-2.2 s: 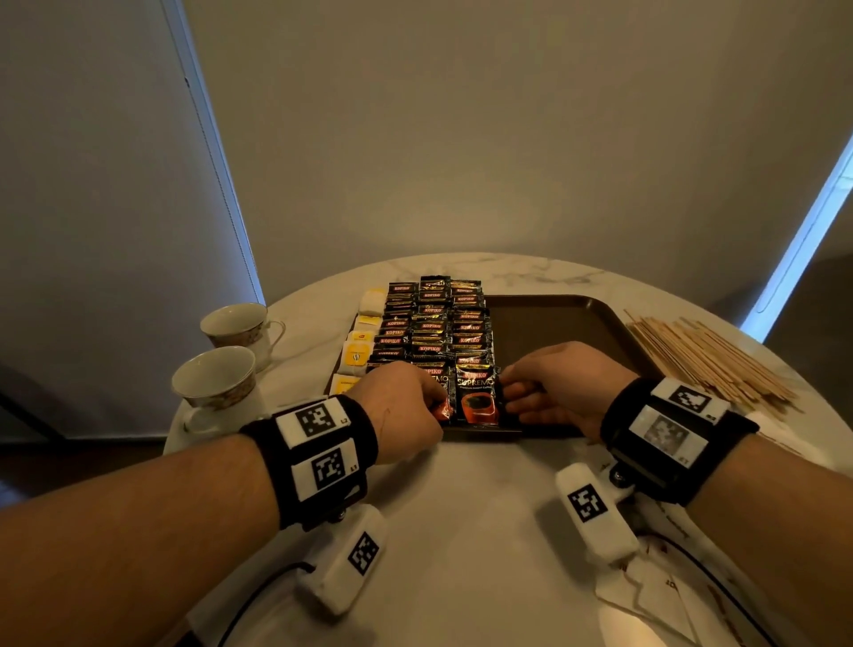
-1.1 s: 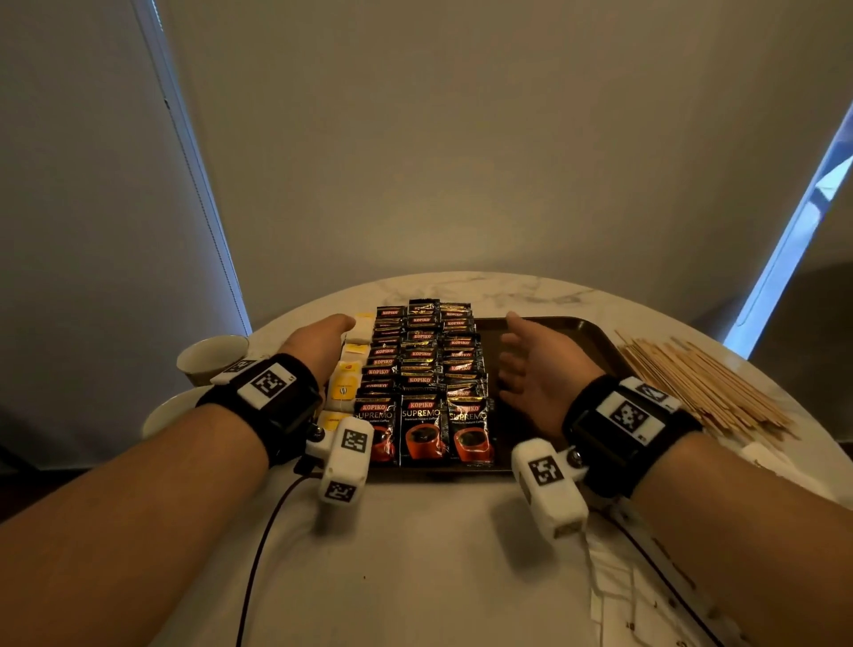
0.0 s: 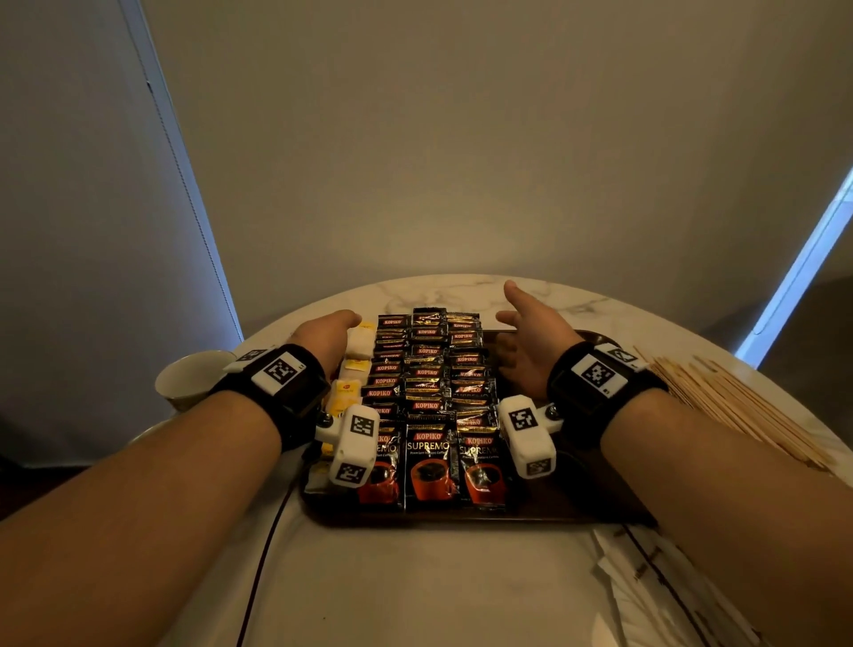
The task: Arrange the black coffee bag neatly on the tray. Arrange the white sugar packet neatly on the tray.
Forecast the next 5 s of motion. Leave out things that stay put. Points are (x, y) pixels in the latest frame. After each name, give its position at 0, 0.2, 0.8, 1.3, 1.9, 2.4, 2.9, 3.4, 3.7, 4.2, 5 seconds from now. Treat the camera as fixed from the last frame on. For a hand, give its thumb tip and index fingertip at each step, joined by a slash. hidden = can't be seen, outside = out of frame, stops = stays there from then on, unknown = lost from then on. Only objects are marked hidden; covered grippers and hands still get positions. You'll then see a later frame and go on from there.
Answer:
pile of white sugar packets: (673, 594) (673, 594) (673, 594) (673, 594) (682, 601) (466, 612) (504, 639) (520, 613) stops
left hand: (361, 316)/(352, 339) (362, 315)/(353, 337) (372, 316)/(358, 332) outside/(677, 557) outside/(692, 633) outside/(494, 550) outside/(522, 578) (461, 560)/(428, 535) (431, 581)/(425, 573) (406, 611)/(439, 586) (471, 401)/(482, 425)
right hand: (501, 285)/(494, 318) (488, 288)/(482, 320) (481, 281)/(484, 304) (747, 517)/(707, 469) outside/(709, 560) outside/(508, 594) outside/(503, 589) (544, 536)/(537, 508) (533, 568)/(553, 548) outside (527, 531)/(476, 453)

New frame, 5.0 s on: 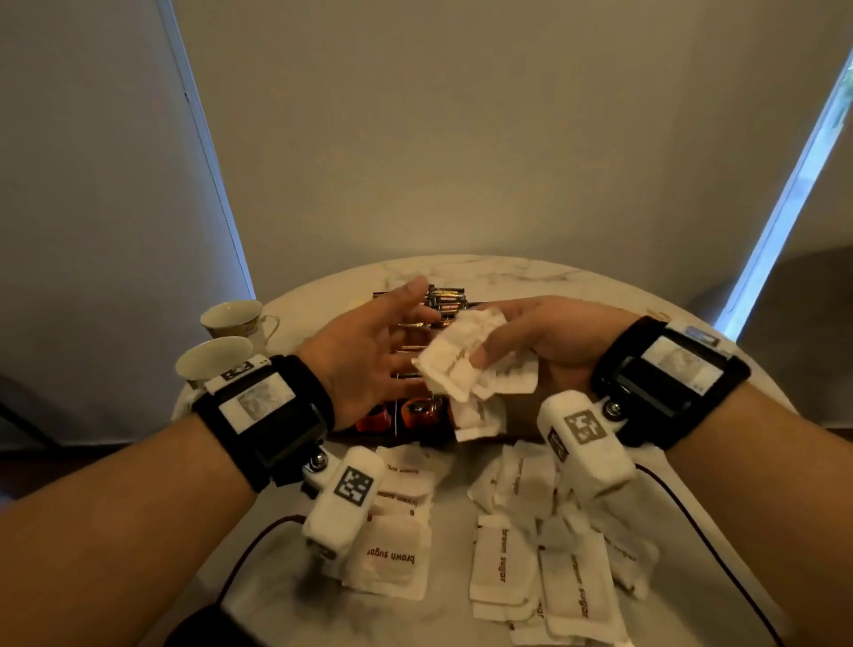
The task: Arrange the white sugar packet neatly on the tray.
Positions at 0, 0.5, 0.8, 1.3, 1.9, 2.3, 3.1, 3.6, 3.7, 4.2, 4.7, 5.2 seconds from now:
handful of white sugar packets: (473, 358) (448, 290) (425, 274) (404, 270) (399, 273) (384, 258) (377, 261) (380, 264) (381, 264) (406, 274) (407, 277) (387, 271)
white sugar packet: hidden hidden hidden hidden (442, 270) (432, 257) (478, 294) stops
left hand: (429, 285)/(446, 324) (465, 259)/(482, 265) (440, 267)/(450, 270) (415, 260)/(423, 263) (420, 261)/(416, 261) (418, 264)/(411, 258) (409, 266)/(405, 265) (410, 270)/(408, 270) (411, 272)/(409, 271) (426, 275)/(428, 277) (428, 280)/(431, 275) (411, 270)/(408, 265)
right hand: (471, 376)/(442, 343) (453, 278)/(438, 274) (444, 283)/(437, 270) (438, 283)/(444, 282) (447, 260)/(444, 259) (445, 264)/(441, 273) (496, 307)/(497, 303) (493, 299)/(496, 306) (489, 301)/(490, 311) (468, 265)/(465, 280) (449, 272)/(457, 275) (451, 273)/(444, 273)

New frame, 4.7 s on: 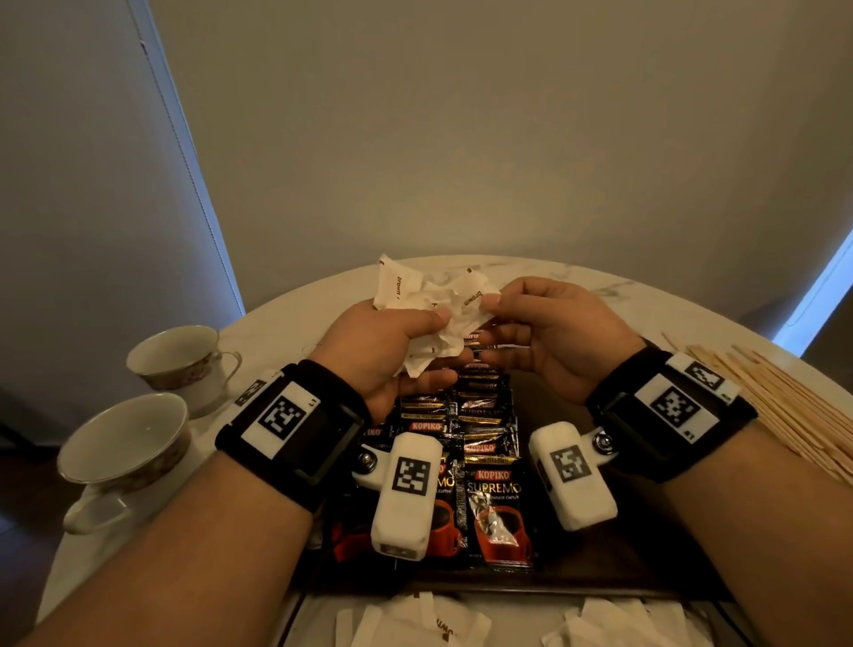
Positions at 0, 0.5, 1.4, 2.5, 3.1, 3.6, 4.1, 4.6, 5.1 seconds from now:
handful of white sugar packets: (418, 307) (391, 297) (377, 288) (373, 284) (470, 370) (426, 326) (441, 312) (428, 317) (413, 300)
white sugar packet: (471, 296) (485, 304) (458, 300) (518, 339) hidden hidden hidden hidden hidden
white sugar packet: hidden hidden hidden hidden (459, 323) (496, 312) (506, 340) (506, 333) (479, 322)
left hand: (449, 313)/(453, 304) (425, 297)/(422, 289) (434, 294)/(421, 284) (422, 290)/(412, 285) (499, 372)/(505, 358) (463, 287)/(456, 302) (481, 339)/(468, 308) (478, 298)/(463, 298) (457, 304)/(443, 290)
right hand: (481, 303)/(493, 310) (483, 305)/(472, 302) (478, 304)/(484, 300) (541, 335)/(540, 335) (478, 317)/(458, 327) (512, 321)/(509, 313) (521, 300)/(504, 307) (507, 326)/(494, 314) (497, 334)/(502, 325)

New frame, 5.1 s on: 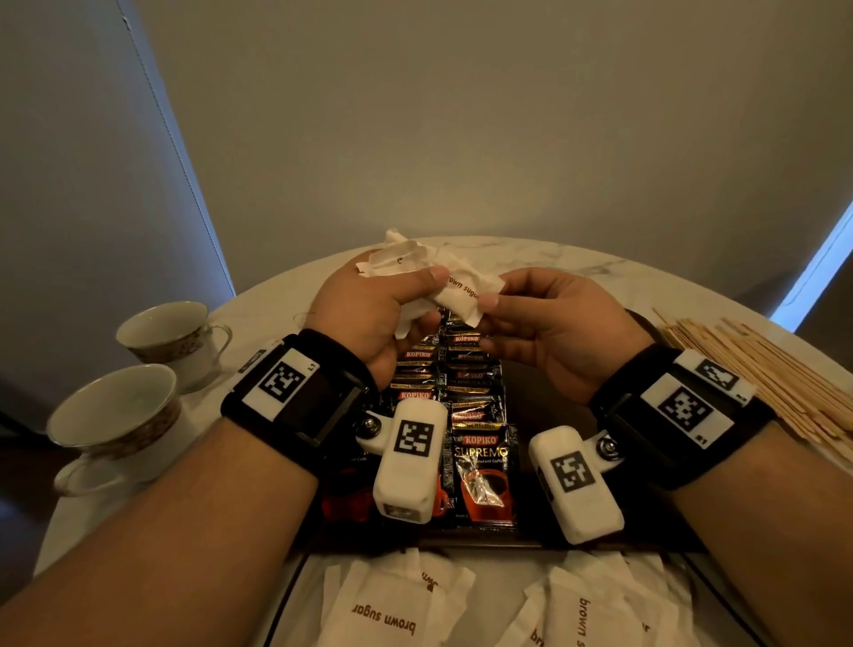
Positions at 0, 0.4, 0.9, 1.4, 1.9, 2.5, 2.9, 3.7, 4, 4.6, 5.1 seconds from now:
handful of white sugar packets: (400, 269) (386, 264) (382, 263) (408, 293) (433, 349) (427, 309) (413, 311) (378, 297) (372, 301) (399, 319) (434, 361)
white sugar packet: (465, 289) (533, 294) (515, 321) (509, 323) (509, 323) (509, 323) (509, 323) (509, 323) hidden hidden hidden
white sugar packet: hidden hidden hidden hidden (466, 324) (488, 342) (470, 315) (528, 289) (518, 325) (507, 328) hidden
left hand: (443, 273)/(430, 259) (425, 266)/(413, 259) (418, 265)/(408, 258) (416, 286)/(423, 275) (446, 352)/(462, 318) (491, 320)/(460, 296) (459, 316)/(449, 290) (406, 276)/(410, 283) (399, 280)/(397, 280) (401, 329)/(429, 307) (431, 378)/(474, 319)
right hand: (483, 301)/(488, 293) (554, 303)/(553, 287) (540, 324)/(535, 314) (521, 311)/(512, 314) (480, 319)/(477, 318) (495, 310)/(484, 314) (486, 335)/(472, 323) (547, 308)/(548, 297) (542, 333)/(541, 331) (515, 335)/(512, 337) (472, 311)/(467, 314)

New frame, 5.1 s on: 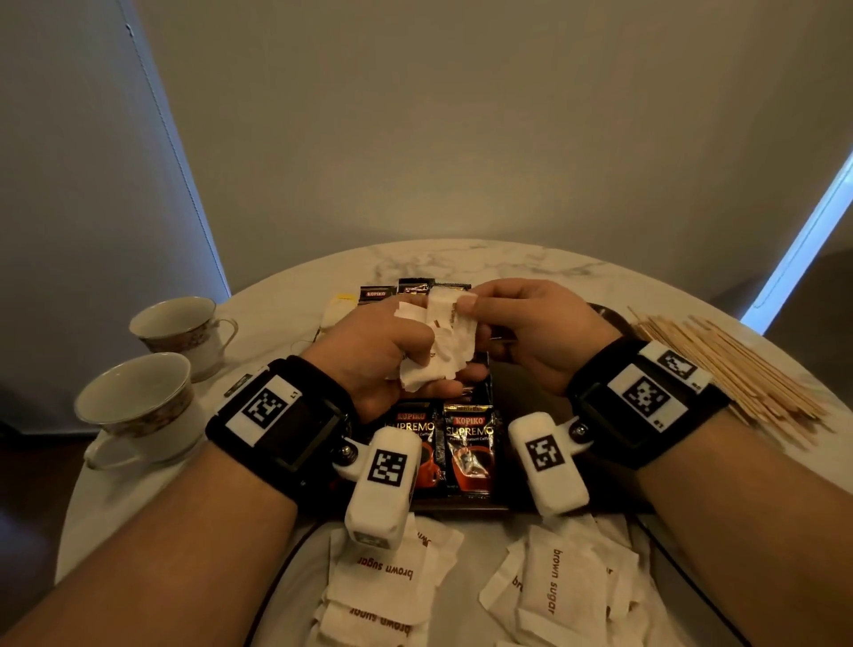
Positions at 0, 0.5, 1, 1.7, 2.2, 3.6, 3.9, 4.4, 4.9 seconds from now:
handful of white sugar packets: (428, 350) (409, 313) (395, 327) (379, 325) (398, 320) (400, 311) (391, 309) (384, 303) (380, 300)
white sugar packet: (452, 317) (473, 329) (452, 293) (503, 326) (498, 329) hidden hidden hidden hidden
white sugar packet: hidden hidden hidden hidden hidden (458, 313) (451, 317) (516, 323) (504, 337)
left hand: (425, 365)/(463, 312) (466, 318)/(454, 317) (441, 306)/(428, 301) (399, 291)/(399, 284) (396, 329)/(407, 288) (457, 324)/(437, 302) (443, 338)/(425, 298) (427, 318)/(401, 283) (423, 315)/(398, 280)
right hand: (462, 304)/(457, 307) (479, 288)/(464, 300) (474, 302)/(473, 301) (516, 331)/(520, 330) (508, 313)/(506, 319) (460, 319)/(466, 323) (470, 308)/(465, 308) (532, 328)/(529, 318) (519, 332)/(523, 331)

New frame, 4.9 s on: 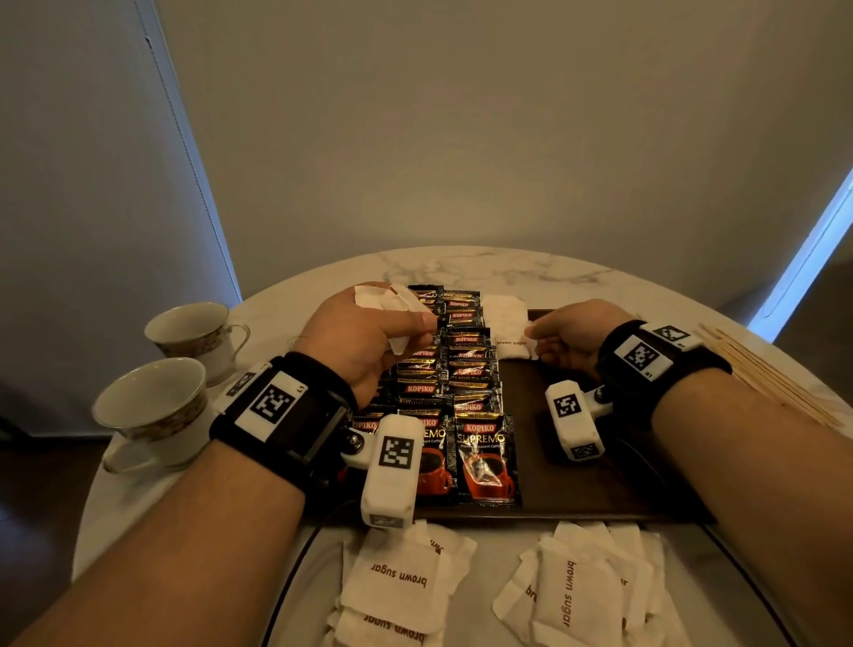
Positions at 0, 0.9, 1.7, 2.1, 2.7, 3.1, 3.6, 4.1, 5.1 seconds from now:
handful of white sugar packets: (392, 307) (390, 308) (410, 320) (415, 326) (396, 317) (395, 323) (398, 334) (389, 334) (420, 304)
white sugar packet: hidden hidden (455, 312) (476, 320) (465, 332) (457, 305) (524, 322) (517, 350) hidden
left hand: (434, 322)/(410, 287) (425, 317)/(412, 296) (443, 322)/(441, 303) (462, 339)/(450, 322) (449, 320)/(438, 318) (442, 313)/(431, 306) (430, 320)/(430, 303) (415, 314)/(417, 296) (443, 312)/(449, 263)
right hand: (528, 340)/(532, 338) (568, 245)/(541, 270) (476, 290)/(466, 289) (484, 289)/(474, 304) (476, 309)/(469, 322) (491, 292)/(485, 295) (538, 331)/(534, 323) (539, 353)/(534, 349) (458, 326)/(456, 330)

